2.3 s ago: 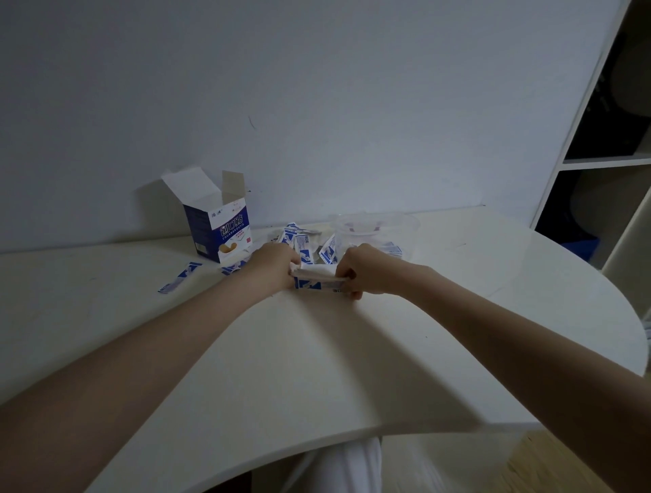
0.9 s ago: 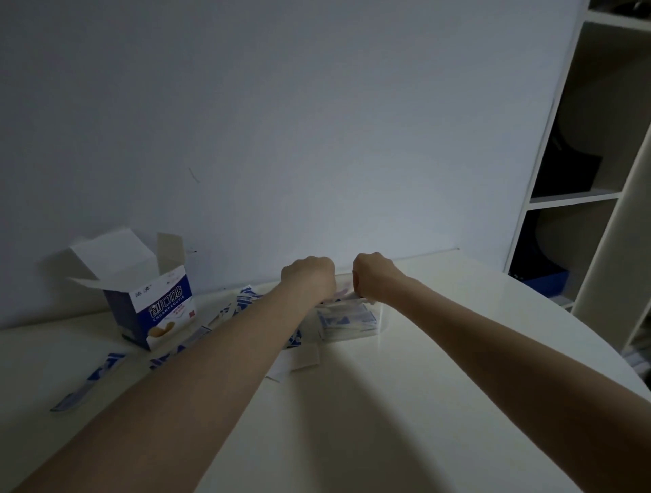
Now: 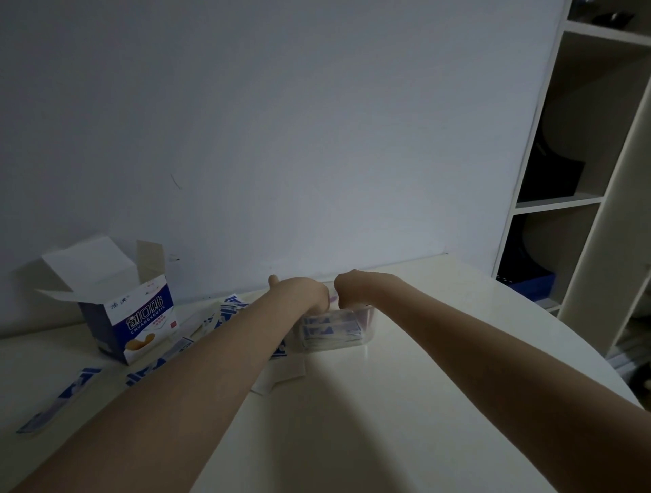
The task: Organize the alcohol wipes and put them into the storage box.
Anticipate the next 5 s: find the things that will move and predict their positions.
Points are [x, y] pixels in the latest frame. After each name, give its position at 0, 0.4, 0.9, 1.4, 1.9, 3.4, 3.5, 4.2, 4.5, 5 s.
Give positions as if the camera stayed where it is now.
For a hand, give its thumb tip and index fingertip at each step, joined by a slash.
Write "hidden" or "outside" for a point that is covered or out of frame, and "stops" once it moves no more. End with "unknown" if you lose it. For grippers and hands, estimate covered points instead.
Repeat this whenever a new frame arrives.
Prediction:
bunch of blue-and-white wipe packets: hidden hidden hidden hidden [213, 348] [198, 342] [200, 345] [194, 342] [216, 358] [214, 375]
left hand: [319, 295]/[313, 309] [315, 294]/[310, 307] [302, 270]/[300, 282] [201, 362]/[230, 348] [194, 341]/[214, 337] [199, 346]/[162, 348] [200, 345]/[161, 346] [191, 335]/[174, 349] [200, 359]/[188, 355] [191, 369]/[200, 380]
right hand: [345, 298]/[351, 302] [347, 297]/[351, 300] [346, 281]/[350, 290] [239, 345]/[249, 332] [240, 361]/[233, 361] [184, 323]/[193, 327] [184, 330]/[192, 332] [211, 324]/[213, 315] [239, 377]/[235, 366] [224, 353]/[225, 344]

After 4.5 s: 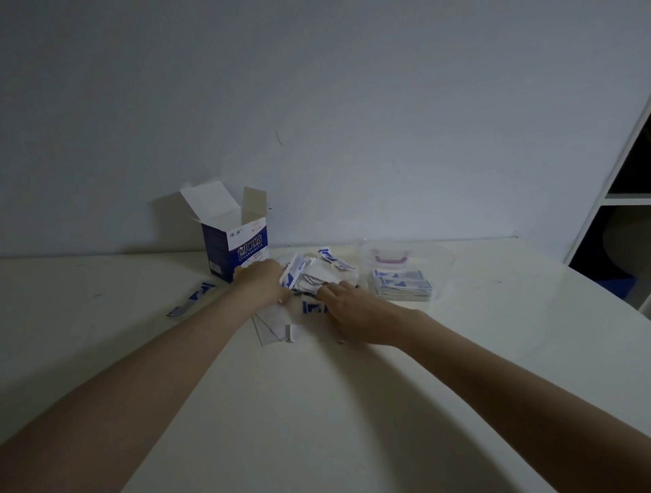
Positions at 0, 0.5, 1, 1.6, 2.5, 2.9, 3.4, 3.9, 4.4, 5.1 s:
bunch of blue-and-white wipe packets: [305, 290] [309, 299] [325, 312] [333, 315] [338, 243] [400, 229] [408, 265] [403, 276] stops
left hand: [289, 290]/[278, 286] [289, 292]/[296, 302] [314, 321]/[314, 311] [311, 311]/[310, 314] [313, 247]/[310, 241] [373, 227]/[364, 217] [376, 246]/[377, 245] [380, 248]/[381, 247] [315, 327]/[316, 312] [302, 312]/[292, 305]
right hand: [326, 305]/[321, 298] [320, 283]/[318, 277] [332, 317]/[347, 306] [355, 317]/[361, 317] [362, 237]/[351, 230] [423, 223]/[422, 220] [427, 254]/[426, 249] [422, 247]/[426, 248] [370, 335]/[348, 314] [351, 296]/[362, 289]

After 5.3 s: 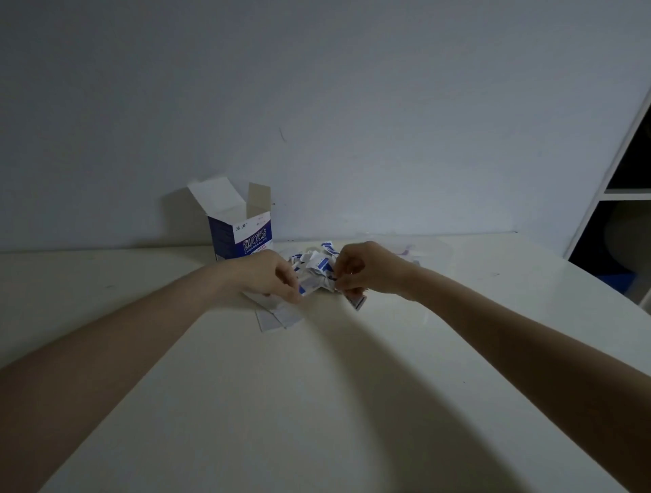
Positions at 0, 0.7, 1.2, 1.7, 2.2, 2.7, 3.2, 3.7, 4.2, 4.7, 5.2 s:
bunch of blue-and-white wipe packets: [346, 288] [306, 280] [319, 285] [336, 262] [311, 265] [315, 262] [332, 223] [294, 245] [303, 308] [318, 302] [327, 284]
left hand: [302, 302]/[296, 296] [266, 297]/[288, 287] [262, 305]/[256, 295] [289, 287]/[291, 276] [300, 270]/[283, 281] [277, 271]/[280, 260] [301, 268]/[288, 266] [294, 268]/[298, 262] [295, 316]/[294, 307] [300, 301]/[304, 298] [299, 286]/[303, 283]
right hand: [336, 288]/[341, 276] [307, 272]/[305, 265] [318, 285]/[323, 294] [339, 257]/[340, 265] [311, 252]/[313, 264] [335, 253]/[338, 266] [330, 231]/[333, 227] [308, 242]/[305, 247] [324, 307]/[323, 293] [338, 301]/[339, 305] [346, 275]/[338, 282]

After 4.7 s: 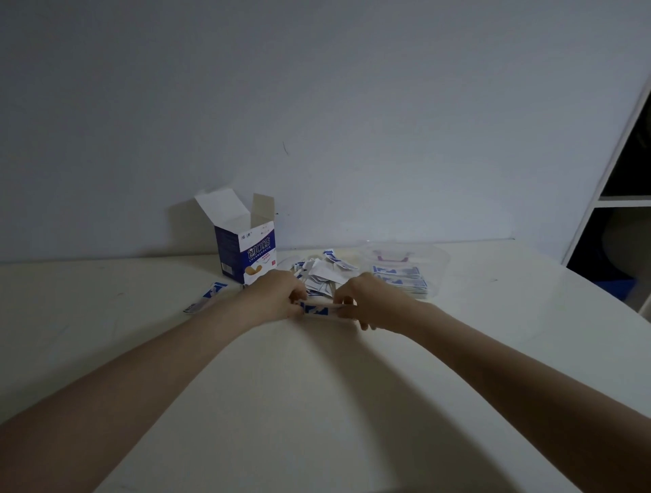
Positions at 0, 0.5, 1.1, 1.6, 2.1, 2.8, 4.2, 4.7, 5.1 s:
bunch of blue-and-white wipe packets: [320, 308] [328, 290] [401, 258] [403, 276] stops
bunch of blue-and-white wipe packets: hidden hidden hidden hidden hidden [290, 288] [315, 280] [330, 293] [350, 311]
left hand: [303, 307]/[307, 304] [302, 292]/[306, 289] [375, 244]/[376, 242] [387, 251]/[381, 264] [365, 215]/[360, 222] [275, 299]/[277, 281] [306, 302]/[303, 303] [326, 304]/[332, 300] [327, 301]/[355, 293]
right hand: [340, 307]/[341, 311] [347, 281]/[340, 288] [417, 257]/[416, 255] [414, 270]/[426, 265] [383, 223]/[378, 231] [326, 298]/[322, 302] [318, 274]/[317, 254] [333, 289]/[340, 287] [363, 310]/[359, 308]

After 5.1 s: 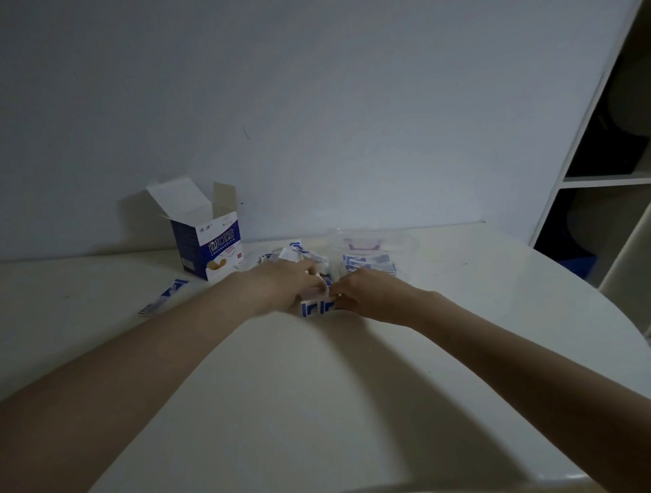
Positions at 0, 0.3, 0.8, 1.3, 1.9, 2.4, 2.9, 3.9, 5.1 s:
bunch of blue-and-white wipe packets: [318, 303] [322, 301] [311, 283] [241, 336] [231, 292] [245, 295] [272, 295] [328, 219] [384, 253]
single blue-and-white wipe packet: [164, 297] [164, 297] [164, 297] [164, 297] [187, 298] [239, 307] hidden hidden hidden
left hand: [295, 294]/[325, 284] [304, 294]/[303, 286] [252, 285]/[266, 298] [268, 306]/[276, 291] [176, 307]/[165, 312] [240, 313]/[231, 316] [277, 320]/[274, 295] [300, 222]/[302, 218] [366, 238]/[351, 251]
right hand: [331, 302]/[327, 300] [338, 296]/[338, 300] [315, 271]/[320, 285] [274, 328]/[264, 319] [256, 285]/[252, 271] [265, 287]/[270, 298] [300, 290]/[296, 280] [348, 215]/[351, 214] [390, 246]/[399, 243]

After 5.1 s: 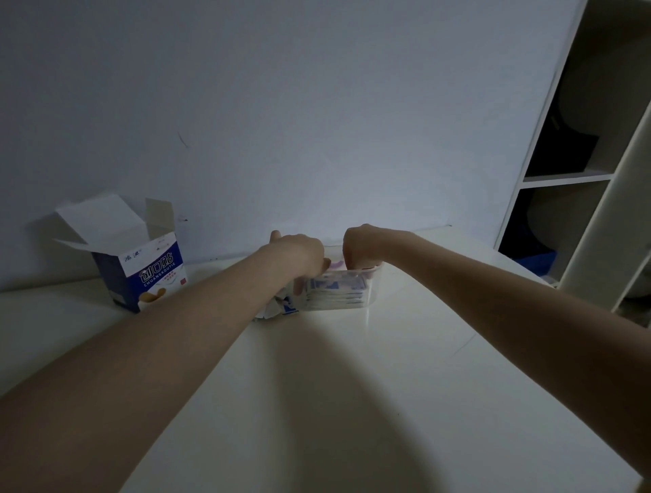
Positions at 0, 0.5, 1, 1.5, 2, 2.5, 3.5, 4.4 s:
bunch of blue-and-white wipe packets: [338, 282] [312, 304] [312, 304] [312, 304] [312, 304] [312, 304] hidden hidden
large bunch of blue-and-white wipe packets: [278, 304] [278, 304] [172, 317] [165, 316] [198, 358] [215, 342] [227, 382] [233, 364]
left hand: [326, 255]/[310, 270] [230, 279]/[238, 272] [198, 322]/[203, 298] [212, 288]/[213, 278] [241, 313]/[233, 321] [227, 317]/[230, 306] [248, 367]/[201, 365] [247, 337]/[221, 345]
right hand: [352, 262]/[361, 260] [257, 259]/[255, 265] [209, 312]/[217, 301] [233, 270]/[237, 280] [241, 327]/[245, 295] [269, 291]/[271, 295] [270, 325]/[265, 314] [271, 311]/[293, 319]

